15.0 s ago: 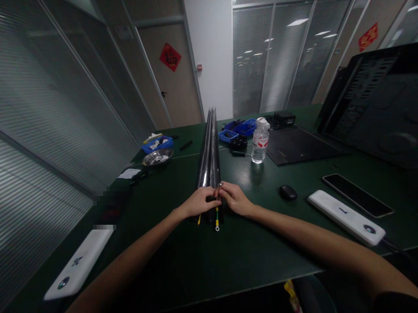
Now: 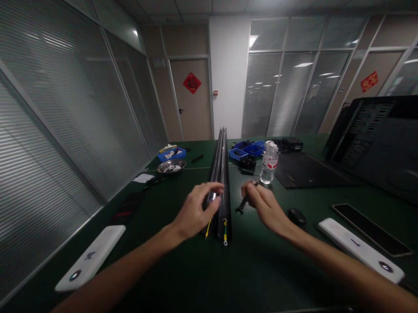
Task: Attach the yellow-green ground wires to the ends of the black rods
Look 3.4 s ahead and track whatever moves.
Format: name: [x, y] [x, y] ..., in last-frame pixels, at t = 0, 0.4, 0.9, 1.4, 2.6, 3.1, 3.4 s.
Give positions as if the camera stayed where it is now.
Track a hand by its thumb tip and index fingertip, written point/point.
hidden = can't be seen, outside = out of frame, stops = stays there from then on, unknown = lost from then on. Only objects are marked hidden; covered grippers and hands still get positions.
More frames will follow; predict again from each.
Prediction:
small metal wrench: [246, 199] [229, 199] [228, 202] [231, 203] stops
left hand: [220, 201]/[221, 191] [224, 218]/[227, 213] stops
right hand: [251, 187]/[247, 200] [228, 199]/[228, 210] [225, 205]/[226, 212] [227, 204]/[229, 214] [228, 208]/[226, 217] stops

